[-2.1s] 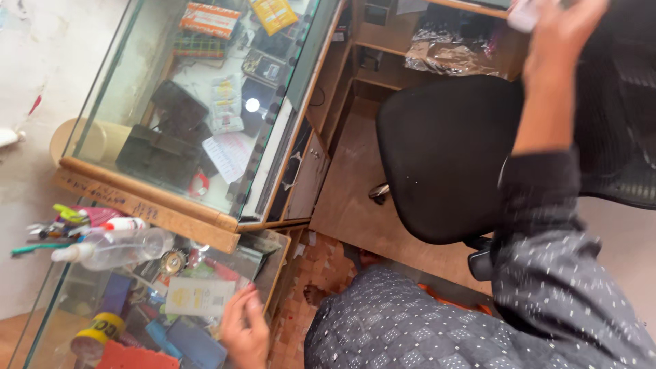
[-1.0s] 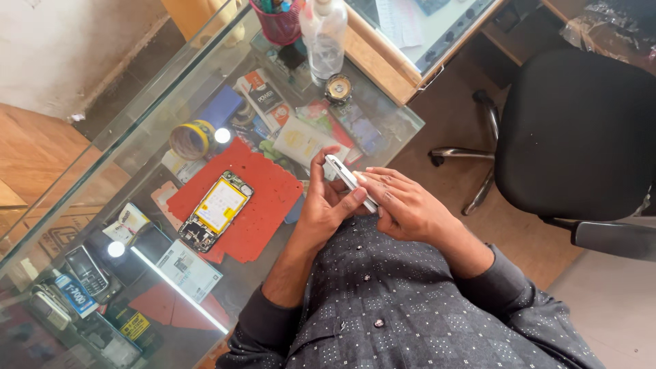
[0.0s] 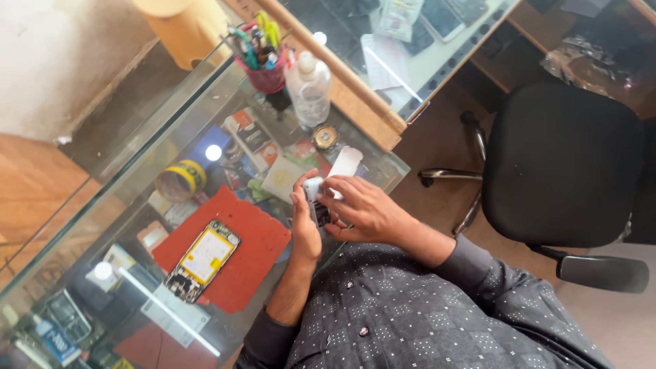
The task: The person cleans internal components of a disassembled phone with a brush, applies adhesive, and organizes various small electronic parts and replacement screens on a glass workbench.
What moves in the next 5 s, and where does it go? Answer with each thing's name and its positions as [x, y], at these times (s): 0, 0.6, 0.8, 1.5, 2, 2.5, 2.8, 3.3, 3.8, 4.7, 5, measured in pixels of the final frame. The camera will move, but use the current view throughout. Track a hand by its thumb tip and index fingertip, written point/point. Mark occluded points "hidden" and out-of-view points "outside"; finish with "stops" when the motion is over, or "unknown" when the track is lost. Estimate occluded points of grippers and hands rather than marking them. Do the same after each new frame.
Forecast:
small white feature phone: [318, 200] [308, 210] [298, 217] [259, 242] [259, 245] [268, 230] [314, 208] [424, 69] outside outside outside
small black phone battery: [322, 212] [322, 205] [322, 203] [309, 209] [309, 199] [299, 199] [292, 199] [280, 199] hidden hidden hidden
left hand: [289, 194]/[314, 172] [288, 194]/[305, 181] [278, 201]/[290, 186] [236, 230]/[247, 209] [236, 234]/[247, 211] [228, 230]/[257, 194] [290, 194]/[312, 173] [421, 47]/[431, 55] outside outside outside
right hand: [331, 223]/[320, 196] [325, 222]/[311, 205] [320, 218]/[314, 208] [319, 217]/[305, 197] [312, 211]/[307, 184] [307, 201]/[299, 191] [357, 163]/[349, 147] [499, 65]/[494, 59] [553, 12]/[525, 10] outside [556, 24]/[529, 27]

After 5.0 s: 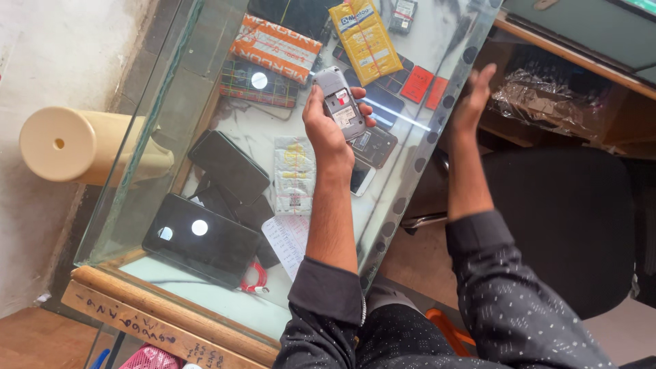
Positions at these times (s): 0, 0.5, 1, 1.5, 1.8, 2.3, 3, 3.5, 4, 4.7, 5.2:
small white feature phone: [339, 103] [337, 108] [339, 108] [334, 110] [330, 110] [328, 110] [302, 112] [303, 109] [313, 101] [307, 144] [329, 316]
yellow packet: [365, 41] [365, 41] [360, 40] [455, 6] [439, 16] [438, 18] [438, 18] [438, 18] [438, 18] hidden hidden
black phone screen with grid lines: [394, 76] [394, 76] [394, 76] [394, 76] [394, 76] [377, 57] [384, 52] [384, 59] [384, 59] [384, 59] hidden
wooden cabinet door with metal handle: hidden hidden hidden hidden hidden hidden hidden hidden hidden [380, 272] [349, 267]
left hand: [314, 87]/[343, 82] [312, 92]/[341, 86] [307, 92]/[338, 85] [301, 95]/[330, 82] [299, 96]/[328, 81] [298, 96]/[325, 81] [269, 106]/[290, 83] [273, 103]/[295, 80] [292, 93]/[316, 72] [286, 161]/[316, 144] outside/[331, 357]
right hand: [495, 70]/[465, 61] [403, 63]/[395, 52] [373, 67]/[383, 38] outside/[457, 4] [446, 9]/[455, 6] [387, 81]/[399, 58] [394, 58]/[402, 39] [480, 108]/[469, 102] [460, 151]/[429, 132] [428, 200]/[409, 164] [380, 246]/[362, 211]

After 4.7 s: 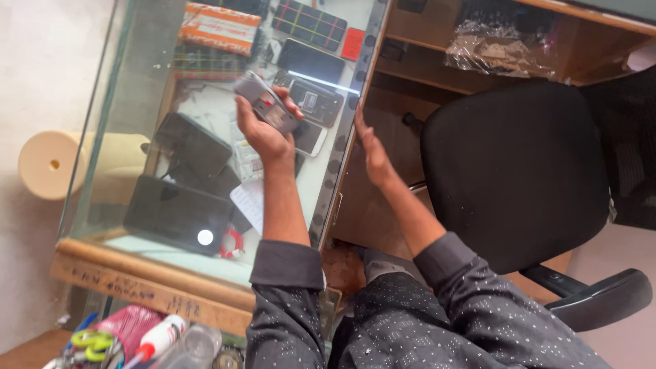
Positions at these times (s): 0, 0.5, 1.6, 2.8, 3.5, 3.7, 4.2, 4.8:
small white feature phone: [266, 104] [284, 290] outside outside outside stops
white pouch with yellow logo: hidden [212, 360] [212, 360] [212, 360] [212, 360] [212, 360] [251, 357] outside
wooden cabinet door with metal handle: [338, 205] [316, 213] [292, 254] stops
left hand: [236, 99]/[262, 83] [255, 280]/[288, 267] outside outside [279, 348]/[260, 348] [258, 320]/[240, 329] [250, 349]/[248, 338] outside
right hand: [371, 131]/[356, 108] [336, 182]/[325, 162] outside outside outside outside outside/[316, 356] outside

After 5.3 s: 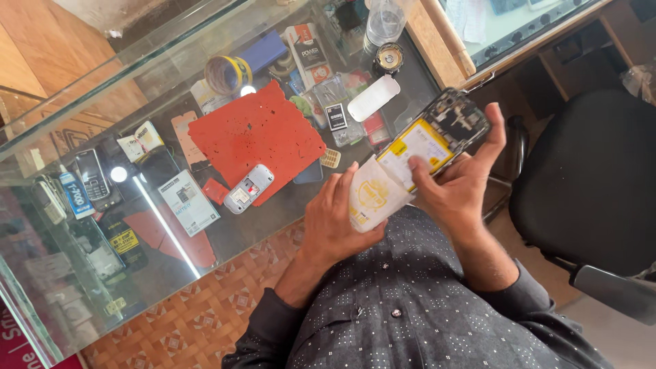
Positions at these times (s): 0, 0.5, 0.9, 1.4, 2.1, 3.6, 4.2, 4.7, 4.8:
opened smartphone with yellow battery: [428, 144] [381, 162] [387, 136] hidden hidden hidden hidden hidden hidden
white pouch with yellow logo: [377, 195] [366, 182] [368, 187] [306, 200] [311, 202] [452, 118] [482, 107] [520, 127] [514, 108]
small clear parts bag with green label: hidden hidden [420, 117] [420, 117] hidden [450, 117] [486, 109] [524, 132] [518, 111]
left hand: [381, 221]/[354, 162] [386, 199]/[348, 152] [370, 213]/[362, 173] [309, 204]/[309, 188] [306, 201]/[305, 184] [432, 130]/[425, 105] [466, 121]/[460, 104] [466, 141]/[468, 131] [457, 144]/[460, 135]
right hand: [415, 159]/[488, 110] [387, 180]/[402, 154] [390, 165]/[402, 139] [410, 186]/[407, 191] [381, 124]/[381, 113] [536, 86]/[507, 70] [499, 120]/[480, 111] [517, 135]/[510, 128] [513, 115]/[509, 108]

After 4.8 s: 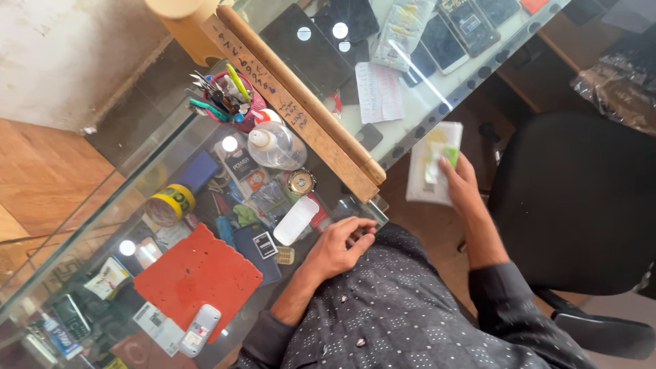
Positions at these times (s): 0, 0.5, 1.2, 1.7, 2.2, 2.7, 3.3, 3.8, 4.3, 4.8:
white pouch with yellow logo: [435, 163] [415, 42] outside outside outside outside outside outside outside hidden
small clear parts bag with green label: [440, 163] [424, 33] outside outside outside outside outside outside hidden hidden
left hand: [373, 236]/[376, 222] [366, 242]/[366, 231] [375, 249]/[370, 239] [375, 240]/[372, 237] [374, 251]/[370, 244] [374, 251]/[369, 243] [371, 253]/[367, 245] [364, 254]/[362, 246] [357, 253]/[356, 241] [279, 287]/[279, 277]
right hand: [442, 160]/[438, 150] [418, 34]/[428, 35] outside outside [376, 18]/outside [386, 31]/outside [373, 24]/outside [386, 26]/outside [445, 111]/[471, 110] [485, 53]/[474, 54]

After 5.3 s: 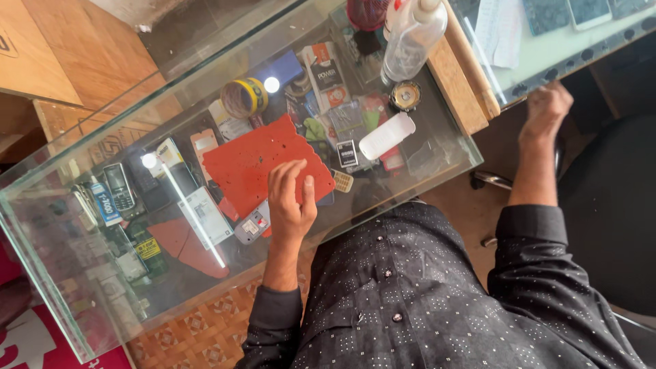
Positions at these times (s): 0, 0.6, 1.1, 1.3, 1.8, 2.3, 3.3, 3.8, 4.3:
purple phone back panel in plastic wrap: [348, 128] [348, 128] [348, 128] [348, 128] [338, 124] [404, 202] [443, 179] [427, 176] [456, 141]
left hand: [309, 178]/[303, 164] [267, 201]/[258, 189] [273, 217]/[247, 203] [271, 213]/[249, 202] [302, 224]/[288, 207] [384, 196]/[382, 186] [428, 153]/[426, 131] [419, 146]/[421, 134] [456, 137]/[439, 97]
right hand: [547, 89]/[545, 99] [485, 113]/[466, 100] [395, 204]/[404, 204] [353, 170]/[365, 154] [358, 144]/[362, 132] [424, 207]/[421, 206] [517, 105]/[509, 88] [524, 34]/[532, 18] outside

